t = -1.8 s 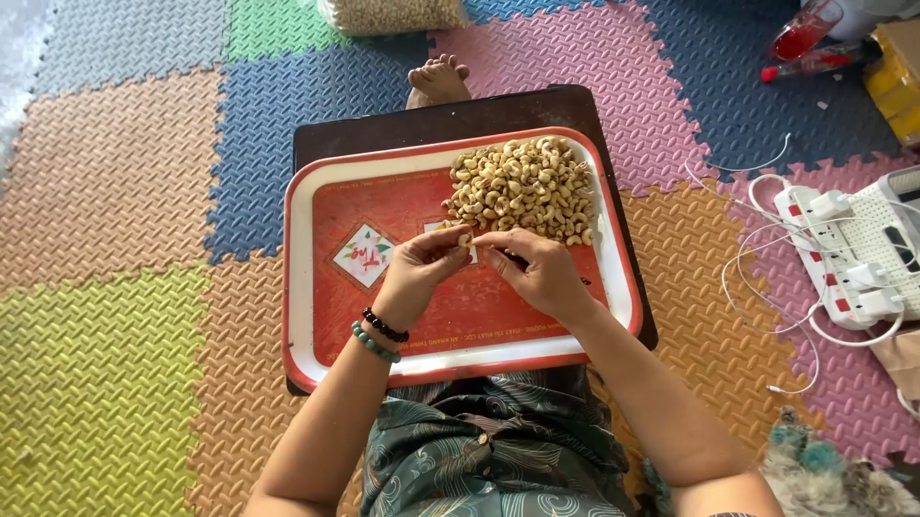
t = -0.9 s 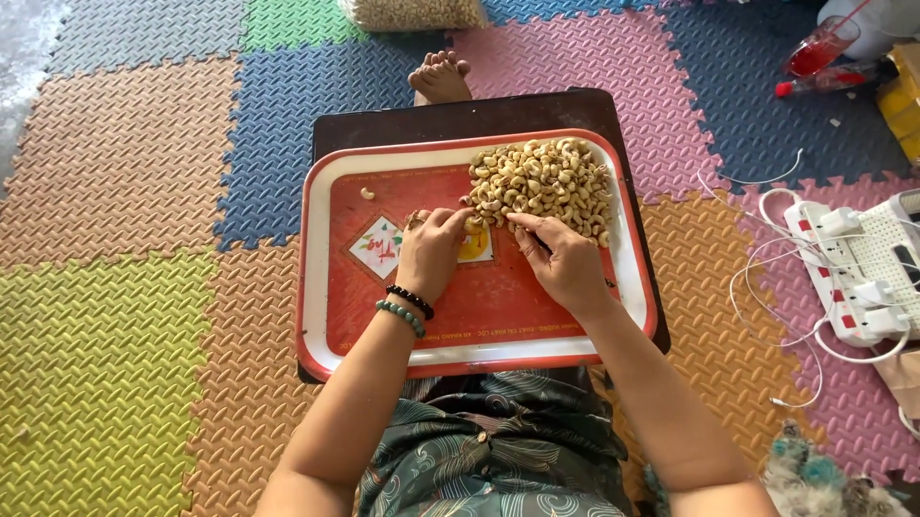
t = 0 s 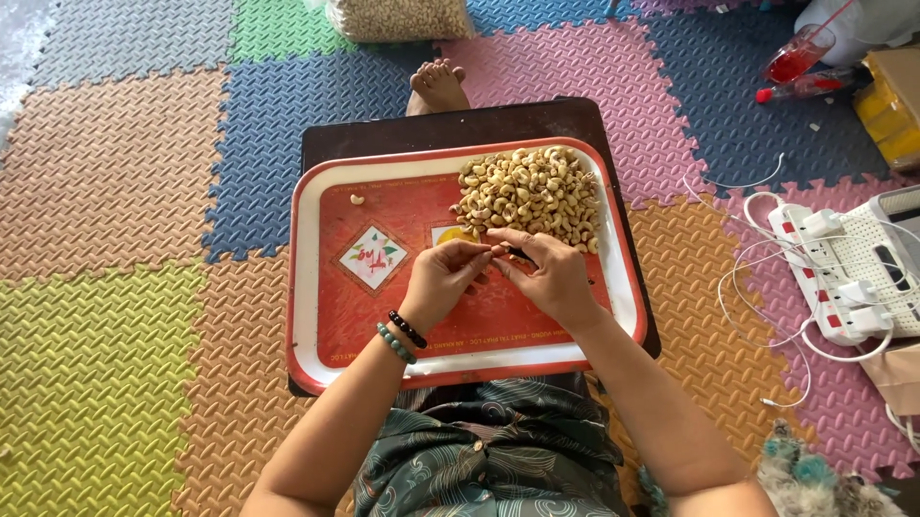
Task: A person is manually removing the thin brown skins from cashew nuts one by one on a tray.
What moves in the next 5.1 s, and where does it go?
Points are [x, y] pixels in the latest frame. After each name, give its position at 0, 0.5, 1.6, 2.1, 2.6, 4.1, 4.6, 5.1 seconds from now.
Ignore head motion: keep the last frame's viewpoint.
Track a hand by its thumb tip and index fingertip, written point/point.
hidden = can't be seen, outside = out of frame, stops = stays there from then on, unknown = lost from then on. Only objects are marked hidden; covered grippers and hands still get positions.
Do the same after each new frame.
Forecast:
small black-handled peeling knife: [519, 254] [517, 257] [520, 255] [538, 253] stops
right hand: [497, 263]/[494, 232] [493, 265]/[493, 237] [495, 263]/[498, 228] [494, 265]/[498, 227] [492, 262]/[500, 212] [491, 265]/[501, 218] [495, 265]/[498, 230] [502, 259]/[502, 219]

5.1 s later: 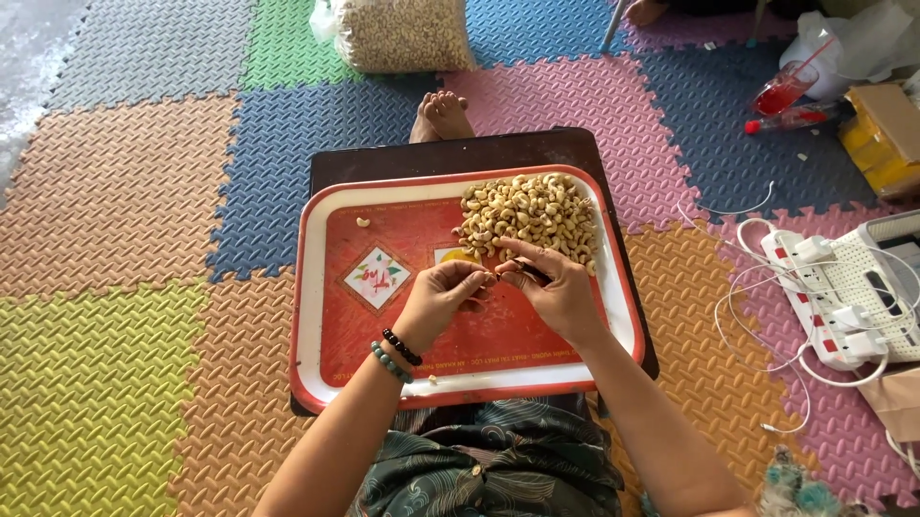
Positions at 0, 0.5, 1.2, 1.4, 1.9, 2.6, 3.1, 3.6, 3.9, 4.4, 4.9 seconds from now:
small cashew piece: [492, 276] [427, 247] [342, 209] stops
left hand: [479, 272]/[484, 269] [418, 239]/[410, 220] [433, 364]/[438, 363] [396, 244]/[402, 250] [398, 233]/[390, 197] [452, 251]/[456, 239] [464, 250]/[464, 243] [477, 260]/[475, 249] [475, 261]/[477, 245] [482, 261]/[486, 241] [489, 267]/[489, 247]
right hand: [499, 277]/[500, 238] [501, 275]/[505, 241] [500, 265]/[503, 236] [504, 268]/[507, 242] [502, 266]/[506, 240] [509, 254]/[518, 228] [511, 257]/[506, 239] [507, 269]/[500, 250] [505, 267]/[499, 248] [497, 271]/[493, 248] [493, 272]/[487, 248]

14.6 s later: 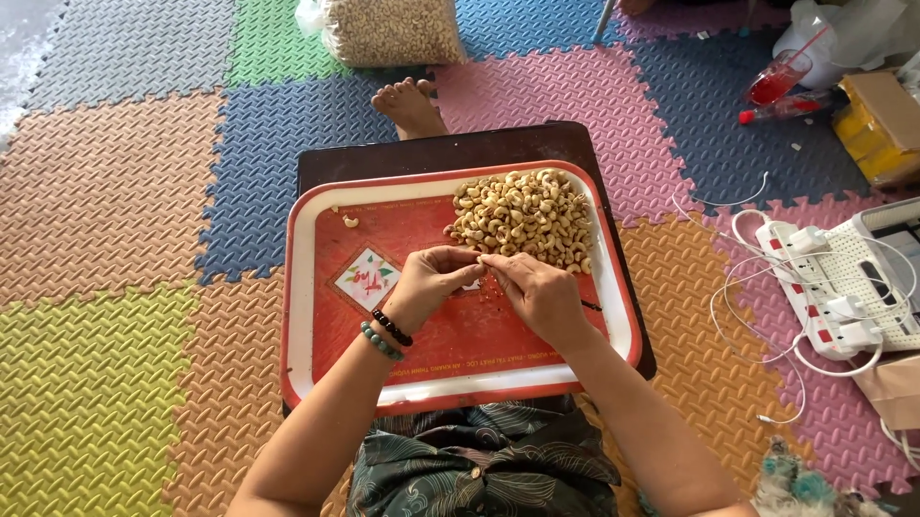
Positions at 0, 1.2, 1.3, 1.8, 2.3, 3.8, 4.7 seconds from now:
cashew with brown skin patches: [480, 261] [482, 265] [483, 265] [480, 264] [476, 265] [388, 204] [388, 204]
left hand: [483, 268]/[478, 253] [482, 274]/[482, 253] [482, 276]/[482, 256] [475, 276]/[477, 256] [473, 278]/[477, 260] [441, 226]/[450, 212] [488, 270]/[492, 262]
right hand: [495, 269]/[486, 261] [492, 270]/[483, 260] [494, 268]/[483, 260] [496, 270]/[482, 261] [493, 273]/[480, 263] [505, 260]/[498, 248] [499, 271]/[498, 261]

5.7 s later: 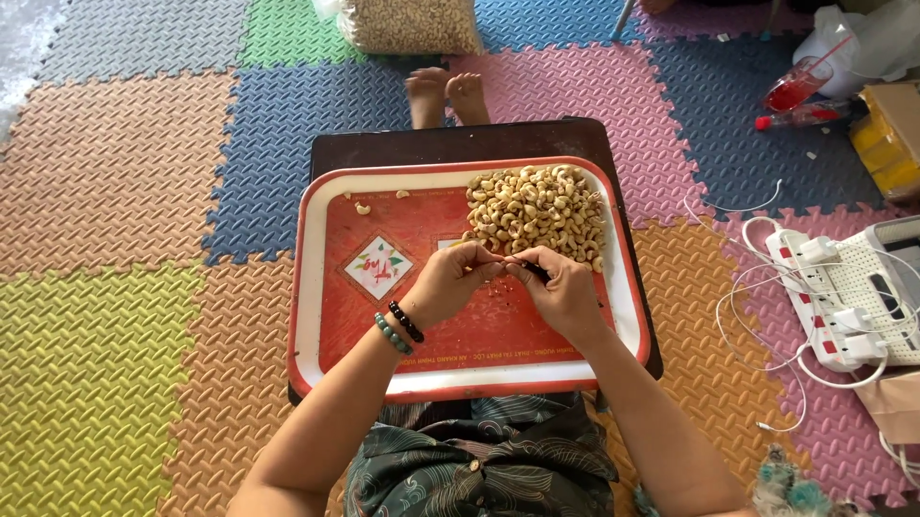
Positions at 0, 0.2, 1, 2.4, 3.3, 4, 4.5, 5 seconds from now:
small black-handled peeling knife: [536, 271] [537, 271] [536, 279] [530, 277] [528, 275] [524, 276] [522, 287] [528, 278]
cashew with brown skin patches: [505, 263] [505, 265] [493, 255] [488, 251] [487, 251] [484, 257] stops
left hand: [498, 265]/[498, 264] [498, 266]/[496, 267] [489, 263]/[488, 242] stops
right hand: [505, 266]/[509, 264] [506, 269]/[508, 268] [509, 269]/[502, 254] [496, 263]/[492, 251] [497, 260]/[490, 246] [492, 265]/[485, 251] [497, 266]/[486, 252] [501, 265]/[493, 251]

